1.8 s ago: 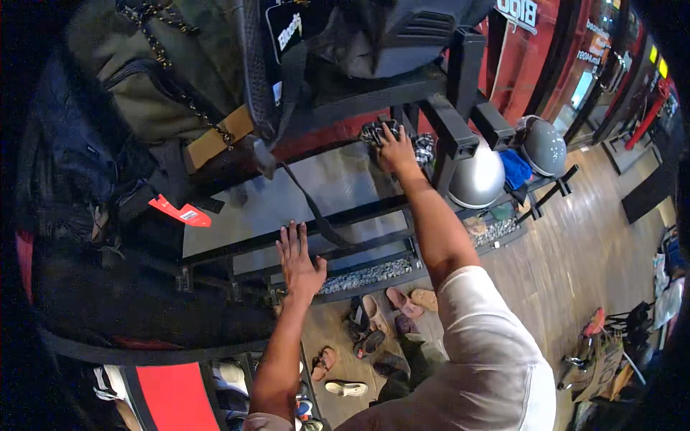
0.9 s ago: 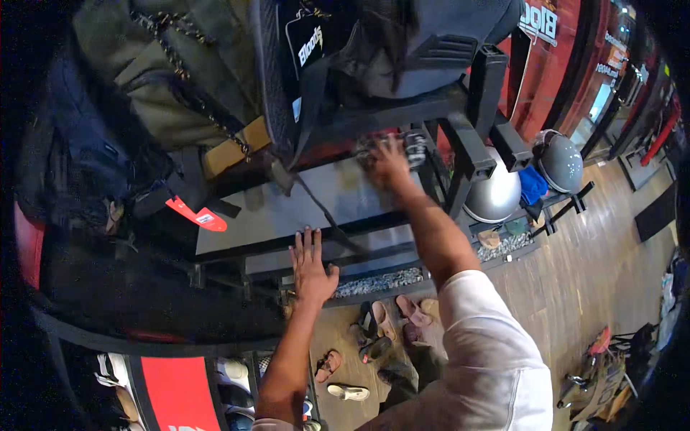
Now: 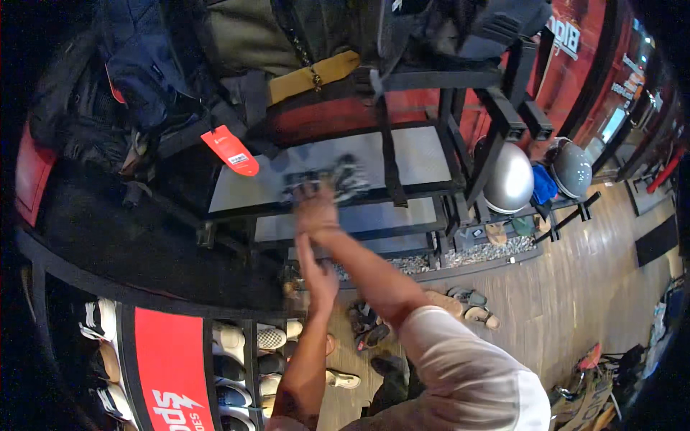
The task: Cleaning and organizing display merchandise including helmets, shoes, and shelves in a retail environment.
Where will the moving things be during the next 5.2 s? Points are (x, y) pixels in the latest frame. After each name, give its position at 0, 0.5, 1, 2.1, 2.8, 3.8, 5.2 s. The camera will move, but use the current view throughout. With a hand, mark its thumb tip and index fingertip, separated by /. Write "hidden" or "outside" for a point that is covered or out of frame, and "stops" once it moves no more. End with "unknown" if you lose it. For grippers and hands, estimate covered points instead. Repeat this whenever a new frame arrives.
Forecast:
black and white plaid cloth: (326, 181) (419, 182) (380, 271) (355, 228) (366, 223) (430, 193) (418, 210)
left hand: (317, 264)/(301, 237) (310, 302)/(297, 282) (349, 280)/(358, 275) (359, 316)/(358, 309) (350, 303)/(352, 295) (374, 302)/(374, 295) (354, 328)/(352, 320)
right hand: (301, 211)/(299, 190) (413, 206)/(411, 191) (401, 256)/(386, 256) (346, 244)/(339, 228) (356, 240)/(350, 225) (416, 206)/(416, 195) (406, 228)/(399, 213)

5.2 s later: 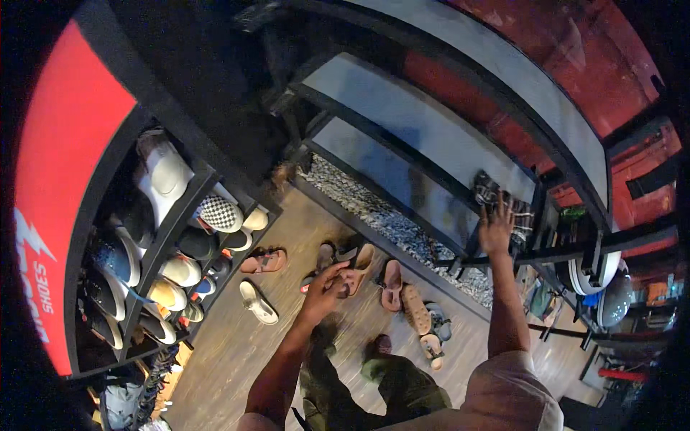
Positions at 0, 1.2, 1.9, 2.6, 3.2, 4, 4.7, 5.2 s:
black and white plaid cloth: (503, 208) (344, 95) (331, 78) (378, 58) (518, 187) (472, 177) (400, 258) (378, 273)
left hand: (340, 279)/(343, 266) (310, 238)/(315, 223) (294, 131)/(283, 107) (297, 132)/(286, 107) (344, 184)/(341, 157) (370, 222)/(374, 203) (322, 253)/(340, 229) (367, 252)/(367, 250)
right hand: (477, 213)/(482, 193) (332, 117)/(325, 93) (315, 96)/(310, 76) (385, 68)/(392, 59) (502, 195)/(502, 182) (471, 197)/(476, 193) (506, 248)/(459, 238) (420, 256)/(400, 259)

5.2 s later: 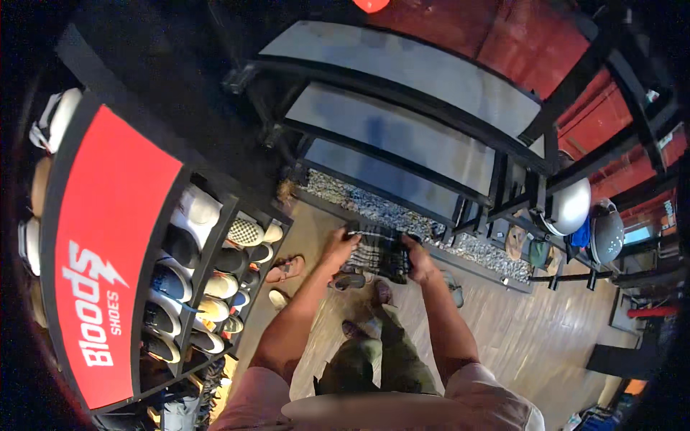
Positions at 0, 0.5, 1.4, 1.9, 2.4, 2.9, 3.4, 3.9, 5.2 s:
black and white plaid cloth: (376, 251) (436, 220) (439, 203) (466, 185) (471, 184) (441, 207) (314, 157) (310, 144) (402, 154)
left hand: (365, 237)/(365, 235) (362, 225)/(366, 217) (347, 216)/(353, 209) (368, 202)/(374, 196) (358, 197)/(364, 190) (357, 194)/(362, 186) (311, 203)/(314, 192) (309, 194)/(313, 184) (333, 198)/(339, 188)
right hand: (406, 232)/(391, 237) (444, 217)/(448, 217) (427, 208)/(438, 196) (453, 184)/(465, 178) (455, 182)/(459, 171) (432, 216)/(437, 204) (312, 172)/(304, 157) (307, 156)/(303, 144) (388, 163)/(393, 160)

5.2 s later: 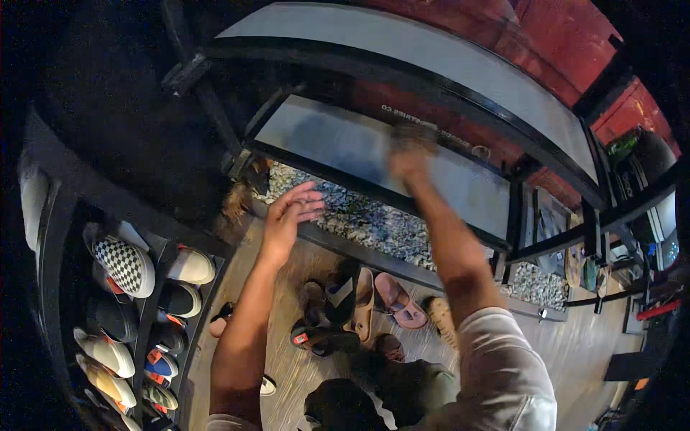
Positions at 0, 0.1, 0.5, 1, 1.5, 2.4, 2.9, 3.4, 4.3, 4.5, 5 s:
black and white plaid cloth: (413, 141) (344, 141) (490, 199) (499, 200) (296, 110) (436, 188) outside hidden hidden hidden (659, 122)
left hand: (300, 204)/(312, 185) (303, 199)/(313, 181) (303, 199)/(313, 182) (328, 205)/(338, 190) (259, 210)/(265, 187) (270, 259)/(277, 238) outside unknown
right hand: (392, 155)/(398, 151) (323, 162)/(325, 147) (469, 209)/(476, 191) (480, 206)/(489, 189) (298, 135)/(285, 115) (425, 199)/(427, 178) (550, 369)/(494, 377) unknown

